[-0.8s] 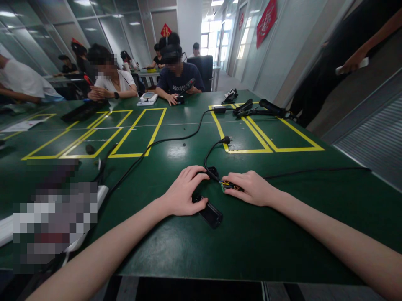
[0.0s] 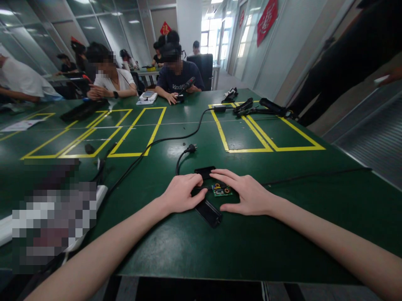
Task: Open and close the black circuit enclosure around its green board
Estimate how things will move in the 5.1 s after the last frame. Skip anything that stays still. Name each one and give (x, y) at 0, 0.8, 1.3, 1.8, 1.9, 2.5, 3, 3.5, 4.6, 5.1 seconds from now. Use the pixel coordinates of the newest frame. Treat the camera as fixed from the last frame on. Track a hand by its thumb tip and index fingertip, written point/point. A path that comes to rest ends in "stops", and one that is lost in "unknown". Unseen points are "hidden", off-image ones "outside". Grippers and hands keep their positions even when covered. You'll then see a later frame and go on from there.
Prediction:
green circuit board with attached power cord: (222, 189) (216, 190) (214, 187) (214, 186) (214, 186) (214, 185) (213, 184) (213, 182) (214, 188) (214, 194)
black plastic enclosure base: (209, 212) (212, 205) (214, 201) (215, 201) stops
left hand: (204, 190)/(198, 191) (200, 188)/(194, 192) (198, 187)/(193, 190) (204, 188)/(200, 180) (206, 192)/(204, 179) (205, 188)/(204, 177) (203, 185)/(204, 176) (202, 183)/(200, 176) (198, 185)/(192, 192) (199, 191)/(191, 196)
right hand: (218, 207)/(209, 176) (221, 200)/(206, 176) (224, 194)/(208, 175) (224, 191)/(215, 174) (223, 192)/(215, 176) (223, 194)/(216, 178) (223, 191)/(216, 177) (228, 182)/(230, 183) (230, 185)/(227, 188) (228, 191)/(229, 194)

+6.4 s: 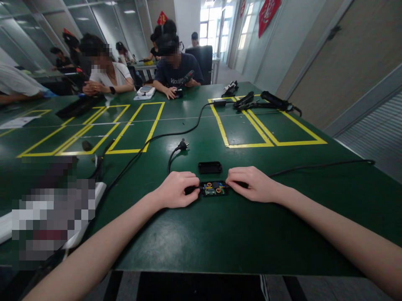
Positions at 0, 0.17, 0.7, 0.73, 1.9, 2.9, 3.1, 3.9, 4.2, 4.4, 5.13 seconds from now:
black plastic enclosure lid: (210, 167) (210, 167) (210, 167) (210, 167) (211, 173) (214, 174) (214, 174) (215, 175) (215, 175) (215, 176) (216, 181)
left hand: (197, 190)/(192, 195) (198, 189)/(193, 194) (201, 181)/(195, 188) (201, 181)/(196, 187) (207, 192)/(205, 182) (206, 196)/(207, 183) (206, 196)/(207, 182) (207, 197)/(208, 183) (206, 196)/(207, 183) (207, 196)/(207, 184) (209, 196)/(203, 188)
right hand: (227, 183)/(230, 190) (227, 182)/(230, 189) (227, 180)/(231, 184) (227, 180)/(230, 184) (225, 177)/(221, 180) (226, 178)/(217, 168) (226, 178)/(217, 170) (227, 180)/(218, 171) (227, 176)/(219, 172) (227, 173)/(220, 174) (227, 181)/(221, 180)

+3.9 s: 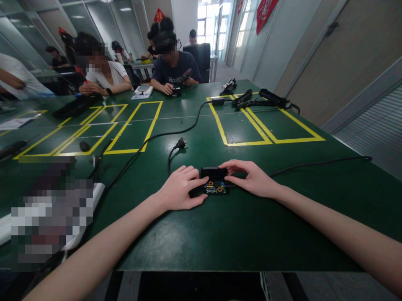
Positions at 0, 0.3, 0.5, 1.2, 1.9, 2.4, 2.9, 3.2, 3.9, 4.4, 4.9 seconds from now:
black plastic enclosure base: (216, 191) (216, 190) (216, 190) (217, 192) (216, 192) (217, 192) (215, 185) (217, 183) (214, 181) (228, 164) (286, 126)
black plastic enclosure lid: (214, 174) (214, 174) (214, 174) (215, 180) (215, 185) (217, 185) (215, 179) (217, 178) (213, 174) (228, 157) (287, 121)
left hand: (206, 195)/(207, 181) (206, 195)/(207, 182) (206, 194)/(207, 183) (208, 194)/(202, 187) (209, 195)/(204, 186) (211, 195)/(207, 186) (213, 187)/(212, 173) (211, 185)/(212, 173) (212, 182)/(205, 176) (212, 188)/(213, 162) (211, 190)/(217, 178)
right hand: (226, 178)/(217, 170) (226, 174)/(218, 171) (226, 172)/(219, 172) (226, 179)/(220, 179) (223, 189)/(226, 192) (225, 181)/(243, 186) (221, 186)/(218, 179) (221, 184)/(216, 178) (221, 183)/(215, 179) (231, 163)/(227, 158) (288, 121)/(285, 129)

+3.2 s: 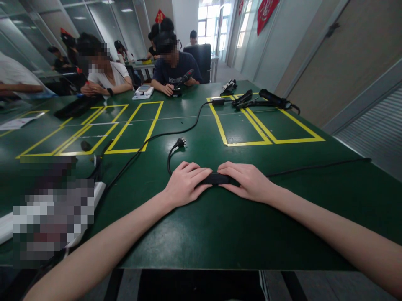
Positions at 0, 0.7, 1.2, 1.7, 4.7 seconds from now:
black plastic enclosure base: (216, 183) (213, 181) (228, 164) (285, 127) hidden
black plastic enclosure lid: (216, 177) (213, 174) (228, 157) (287, 121) hidden
left hand: (211, 184)/(212, 172) (212, 182)/(204, 176) (211, 187)/(213, 161) (211, 190)/(217, 178) (209, 189)/(214, 181)
right hand: (220, 184)/(216, 178) (221, 183)/(215, 179) (230, 163)/(227, 158) (287, 121)/(284, 129) unknown

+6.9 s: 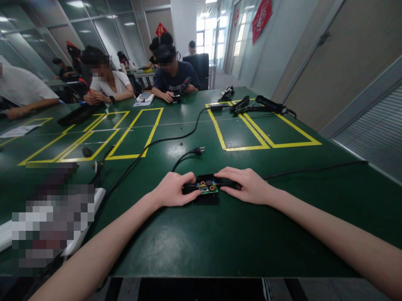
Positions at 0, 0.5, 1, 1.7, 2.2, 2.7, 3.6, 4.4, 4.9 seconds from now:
green circuit board with attached power cord: (207, 186) (204, 184) (205, 185) (208, 186) (208, 184) (208, 182) (209, 184) (209, 182) (209, 177)
black plastic enclosure base: (207, 199) (205, 198) (205, 199) (206, 204) (210, 199) (212, 195) (212, 198) (210, 195) (211, 190)
black plastic enclosure lid: (207, 177) (211, 174) (209, 174) (208, 173) (208, 172) (209, 170) (207, 172) (206, 171) (207, 167)
left hand: (199, 191)/(192, 188) (193, 187)/(195, 182) (194, 192)/(199, 180) (203, 189)/(200, 178) (200, 185)/(200, 177) (200, 186)/(202, 176) (199, 194)/(201, 181) (197, 188)/(200, 179) (199, 183)/(201, 174)
right hand: (221, 187)/(212, 178) (218, 194)/(210, 175) (216, 200)/(208, 177) (214, 201)/(208, 178) (220, 192)/(210, 179) (221, 189)/(210, 175) (223, 186)/(217, 178) (220, 188)/(214, 177) (220, 183)/(215, 173)

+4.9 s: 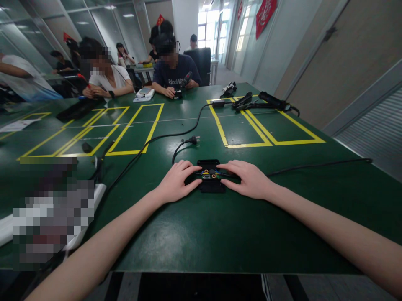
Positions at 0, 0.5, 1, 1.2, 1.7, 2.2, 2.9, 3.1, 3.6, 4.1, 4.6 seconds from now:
green circuit board with attached power cord: (210, 174) (210, 174) (210, 172) (210, 171) (211, 169) (212, 176) (212, 185) (211, 183) stops
left hand: (200, 180)/(202, 171) (193, 177)/(196, 172) (193, 172)/(194, 173) (193, 170)/(194, 172) (193, 170)/(194, 171) (194, 172)/(192, 179) (194, 180)/(192, 183) (195, 179)/(193, 182) (197, 179)/(196, 182) stops
right hand: (221, 180)/(216, 170) (229, 177)/(226, 174) (228, 172)/(227, 174) (228, 170)/(225, 172) (228, 169)/(226, 170) (229, 173)/(226, 174) (228, 183)/(226, 183) (227, 182)/(225, 182) (228, 180)/(224, 182) (226, 176)/(228, 184) (225, 175)/(226, 183)

